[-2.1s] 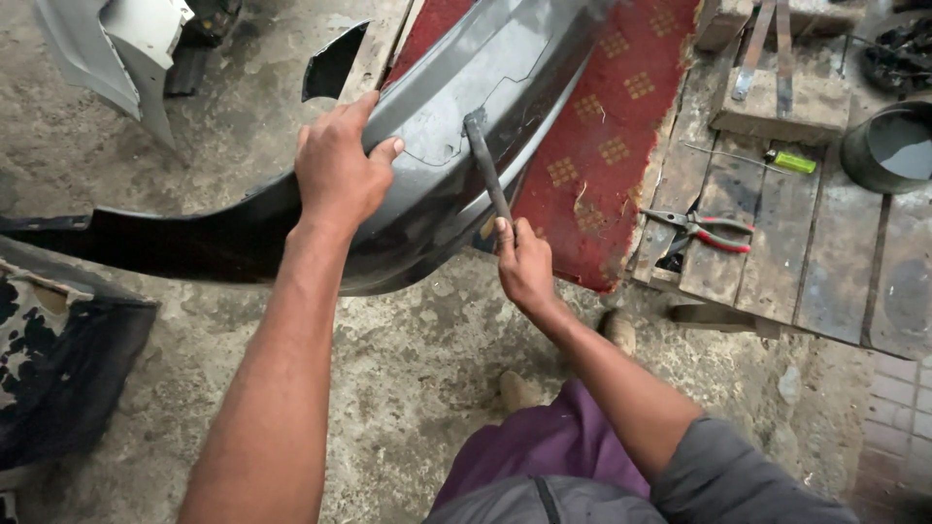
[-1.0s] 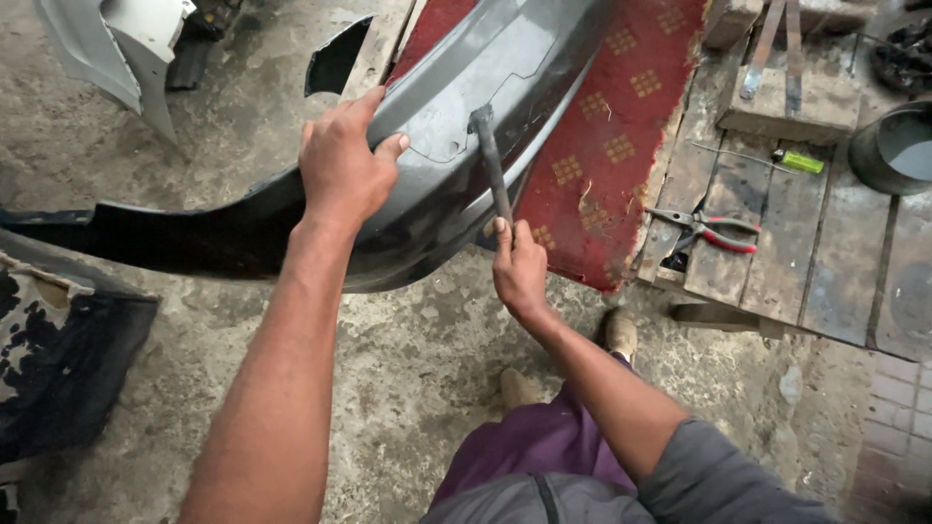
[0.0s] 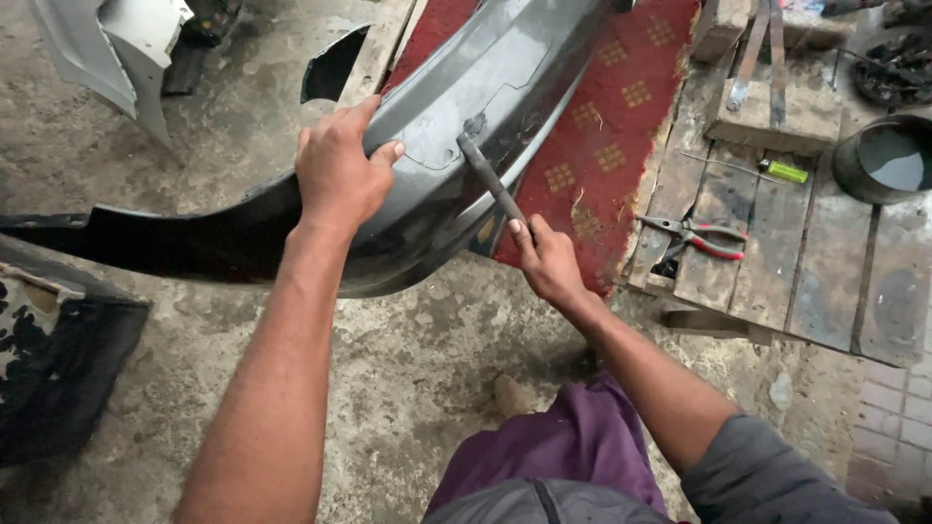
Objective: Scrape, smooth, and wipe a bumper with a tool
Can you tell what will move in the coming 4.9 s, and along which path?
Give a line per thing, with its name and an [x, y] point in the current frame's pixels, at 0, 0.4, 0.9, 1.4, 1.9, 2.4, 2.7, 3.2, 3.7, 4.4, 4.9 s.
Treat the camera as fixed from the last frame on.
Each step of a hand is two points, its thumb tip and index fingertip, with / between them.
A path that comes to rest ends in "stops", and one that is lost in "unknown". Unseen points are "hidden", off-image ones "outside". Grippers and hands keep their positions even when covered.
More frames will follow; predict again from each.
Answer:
dark flat metal file: [492, 180] [492, 179] [500, 168] [495, 173] [511, 165] [492, 175] [483, 185] [485, 186] [494, 192] [499, 176] [500, 175]
right hand: [515, 225]/[532, 245] [517, 220]/[534, 246] [519, 211]/[525, 236] [518, 215]/[524, 240] [525, 209]/[526, 239] [506, 219]/[506, 246] [499, 230]/[507, 253] [499, 231]/[509, 255] [514, 233]/[535, 255] [521, 219]/[536, 247] [523, 216]/[531, 243]

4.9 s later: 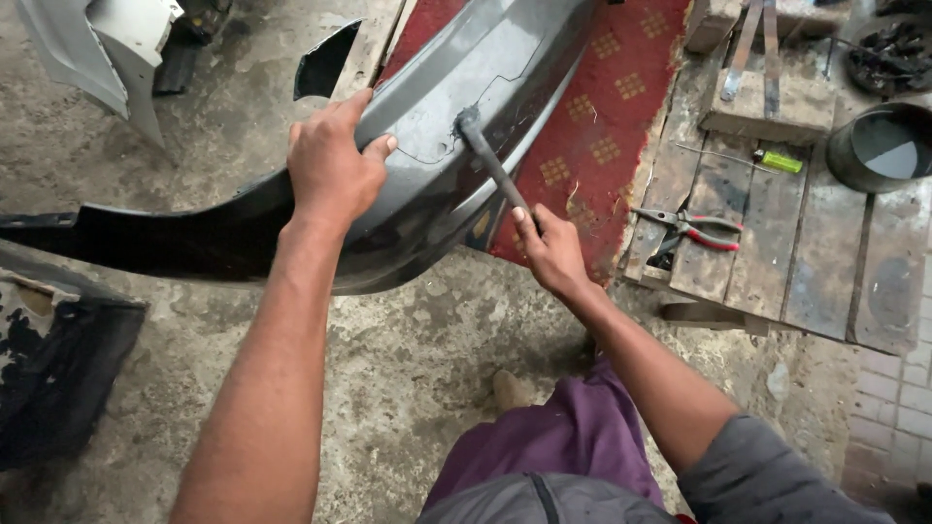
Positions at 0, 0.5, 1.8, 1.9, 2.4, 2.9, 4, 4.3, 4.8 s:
dark flat metal file: [495, 169] [489, 176] [502, 163] [501, 162] [498, 165] [505, 169] [498, 180] [486, 176] [481, 182]
right hand: [518, 210]/[526, 237] [504, 217]/[520, 243] [511, 208]/[517, 237] [512, 207]/[522, 235] [502, 210]/[505, 237] [509, 215]/[514, 244] [515, 224]/[531, 249] [508, 221]/[530, 242] [507, 221]/[522, 239]

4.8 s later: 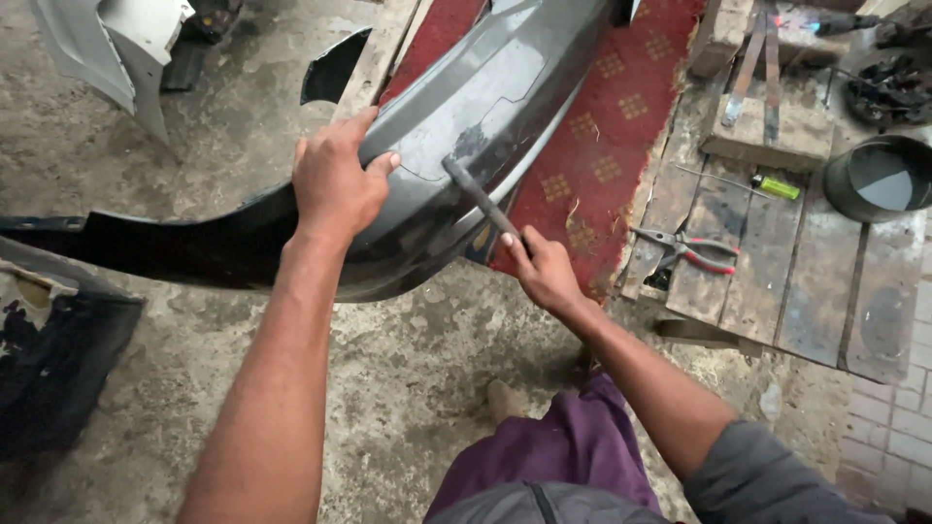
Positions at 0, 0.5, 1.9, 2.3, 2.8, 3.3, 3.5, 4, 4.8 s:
dark flat metal file: [482, 201] [548, 194] [786, 82] stops
dark grey car bumper: [433, 175] [436, 174] [467, 172] [456, 167] [443, 173] stops
left hand: [396, 158]/[375, 112] [397, 160]/[375, 112] [405, 170]/[380, 121] [407, 167]/[382, 121] [418, 166]/[387, 114] stops
right hand: [507, 239]/[521, 256] [576, 235]/[579, 256] [864, 119]/[857, 109] [837, 154]/[874, 174] [491, 201]/[510, 133] [421, 272]/[440, 193] [444, 209]/[487, 140] [420, 314]/[414, 271] [498, 145]/[498, 143]

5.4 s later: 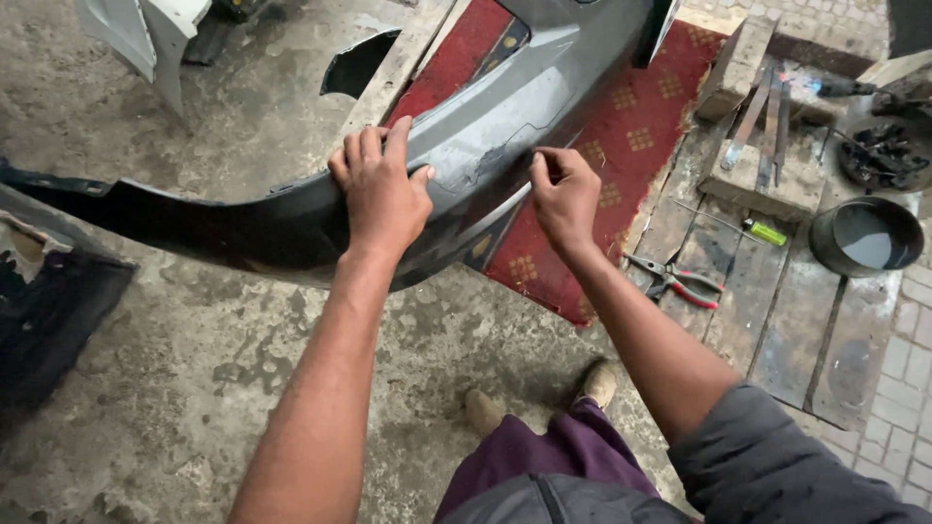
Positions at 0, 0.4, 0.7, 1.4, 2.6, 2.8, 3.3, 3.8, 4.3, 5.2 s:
dark grey car bumper: [447, 182] [447, 182] [446, 181] [446, 182] [449, 180] [451, 180] [462, 177] [489, 177] [489, 173] [488, 181]
left hand: [431, 174]/[405, 120] [430, 173]/[404, 119] [431, 174]/[405, 120] [429, 173]/[405, 118] [427, 173]/[404, 118] [425, 174]/[402, 122] [426, 175]/[407, 121] [498, 162]/[405, 129] [496, 155]/[403, 129] [489, 162]/[410, 127]
right hand: [539, 158]/[535, 152] [504, 172]/[506, 146] [490, 163]/[494, 149] [522, 171]/[512, 181] [512, 176]/[545, 121] [453, 313]/[433, 285] [644, 247]/[661, 267] [709, 305]/[715, 320] [716, 321]/[727, 339] [757, 300]/[749, 298]

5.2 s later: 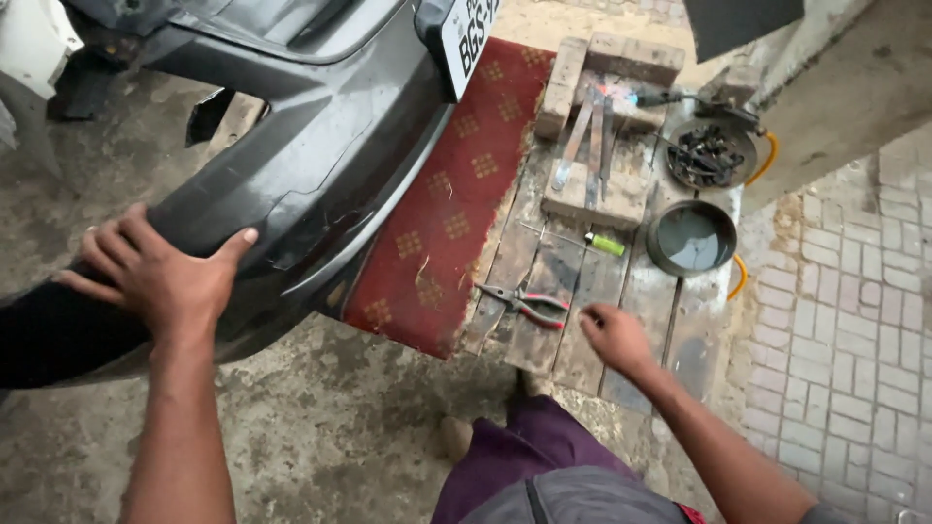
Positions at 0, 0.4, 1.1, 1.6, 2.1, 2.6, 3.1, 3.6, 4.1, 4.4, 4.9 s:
dark flat metal file: [606, 148] [606, 148] [606, 148] [606, 148] [606, 148] [606, 148] [606, 148] [606, 148] [625, 131] [525, 108] [324, 238]
dark grey car bumper: [258, 252] [268, 241] [273, 236] [271, 236] [272, 233] [272, 234] [272, 234] [271, 235] [275, 235] [265, 226] [226, 256]
left hand: [252, 234]/[140, 216] [246, 237]/[137, 214] [248, 242]/[144, 221] [246, 239]/[141, 222] [245, 237]/[143, 217] [246, 235]/[140, 219] [246, 233]/[141, 218] [246, 234]/[136, 219] [251, 232]/[145, 212] [262, 242]/[151, 201] [241, 286]/[135, 214]
right hand: [583, 318]/[582, 314] [684, 184]/[679, 182] [683, 180]/[687, 178] [680, 179]/[678, 173] [696, 179]/[687, 177] [696, 168]/[690, 175] [705, 182]/[695, 172] [652, 154]/[646, 162] [621, 149]/[626, 150] [541, 152]/[541, 146] [352, 275]/[355, 283]

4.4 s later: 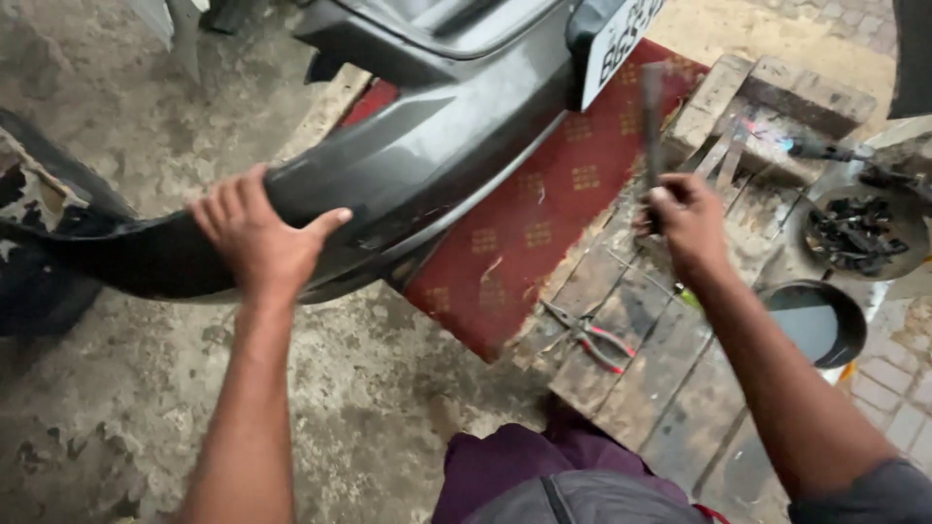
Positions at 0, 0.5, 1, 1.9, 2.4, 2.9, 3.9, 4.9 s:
dark flat metal file: [652, 138] [412, 225] [388, 229] [375, 231] [394, 223] [380, 240] [375, 245] [383, 237]
dark grey car bumper: [357, 211] [317, 230] [302, 231] [301, 230] [303, 229] [309, 226] stops
left hand: [351, 226]/[264, 169] [323, 260]/[248, 177] [319, 260]/[242, 169] [320, 259]/[241, 167] [320, 259]/[244, 169] [333, 242]/[249, 165] stops
right hand: [655, 191]/[657, 182] [425, 271]/[425, 277] [397, 271]/[398, 279] [387, 271]/[387, 282] [398, 265]/[398, 275] [387, 281]/[392, 293] [380, 285]/[384, 297] [379, 284]/[384, 290]

